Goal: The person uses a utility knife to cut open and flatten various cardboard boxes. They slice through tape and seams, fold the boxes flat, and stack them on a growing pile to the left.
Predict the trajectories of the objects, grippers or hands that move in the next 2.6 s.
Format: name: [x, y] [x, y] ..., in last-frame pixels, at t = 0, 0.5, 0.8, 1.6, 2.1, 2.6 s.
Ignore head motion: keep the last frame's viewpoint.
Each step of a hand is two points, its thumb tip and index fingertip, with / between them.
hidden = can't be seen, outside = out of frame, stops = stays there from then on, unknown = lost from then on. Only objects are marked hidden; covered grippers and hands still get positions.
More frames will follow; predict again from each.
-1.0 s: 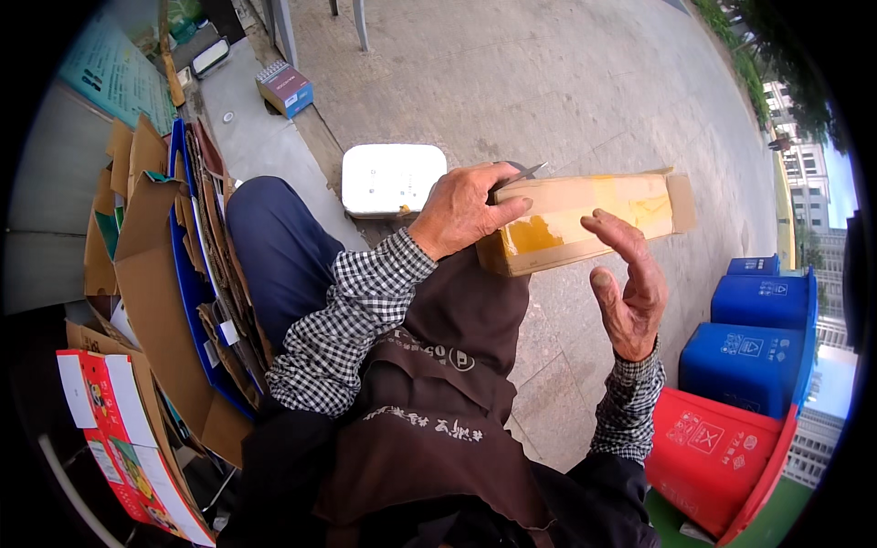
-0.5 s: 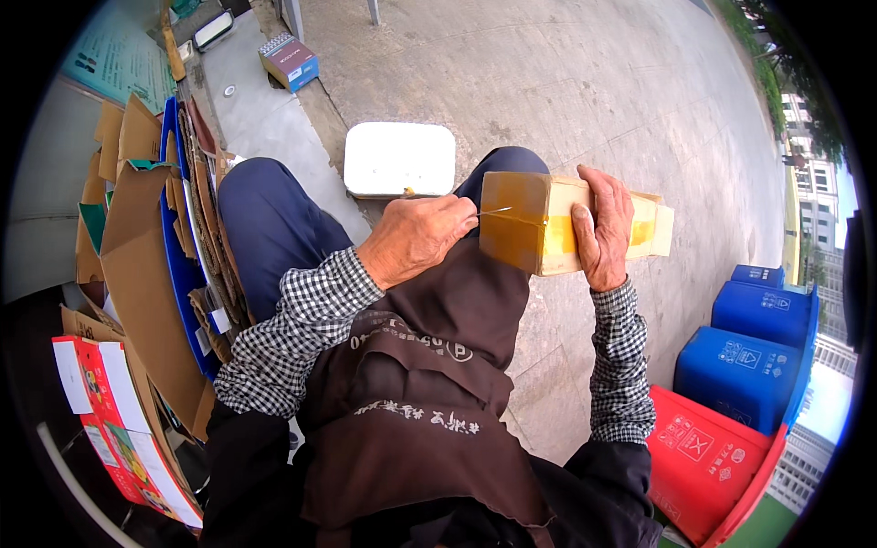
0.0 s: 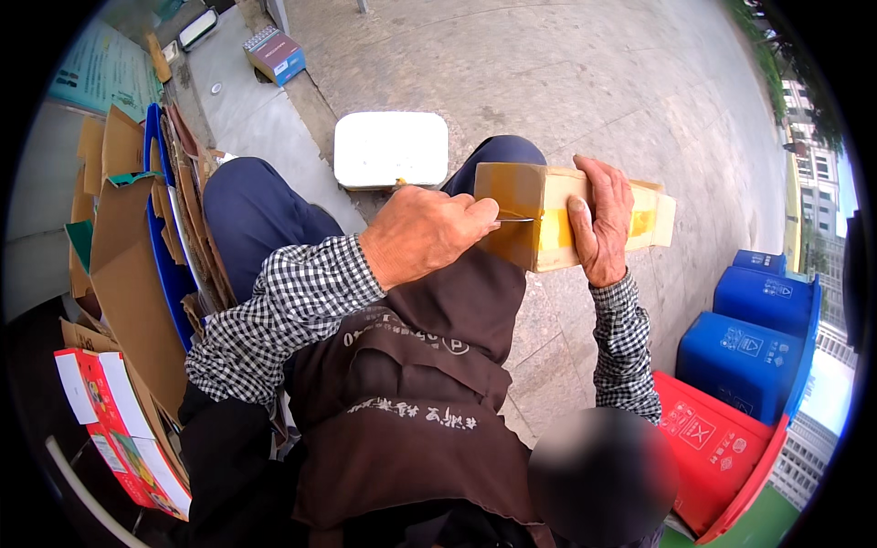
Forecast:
long cardboard box with yellow tape: [567, 216] [565, 217] [562, 217] [565, 217] [561, 203] [542, 110]
small utility knife: [504, 219] [462, 208] [458, 183] [502, 189] [465, 170] hidden
left hand: [487, 223]/[467, 220] [449, 214]/[435, 209] [456, 204]/[453, 176] [519, 190]/[520, 147] [477, 183]/[490, 168] [487, 155]/[482, 135]
right hand: [569, 199]/[580, 160] [575, 207]/[584, 172] [585, 207]/[589, 173] [579, 197]/[579, 173] [548, 177]/[553, 141] [528, 156]/[608, 115]

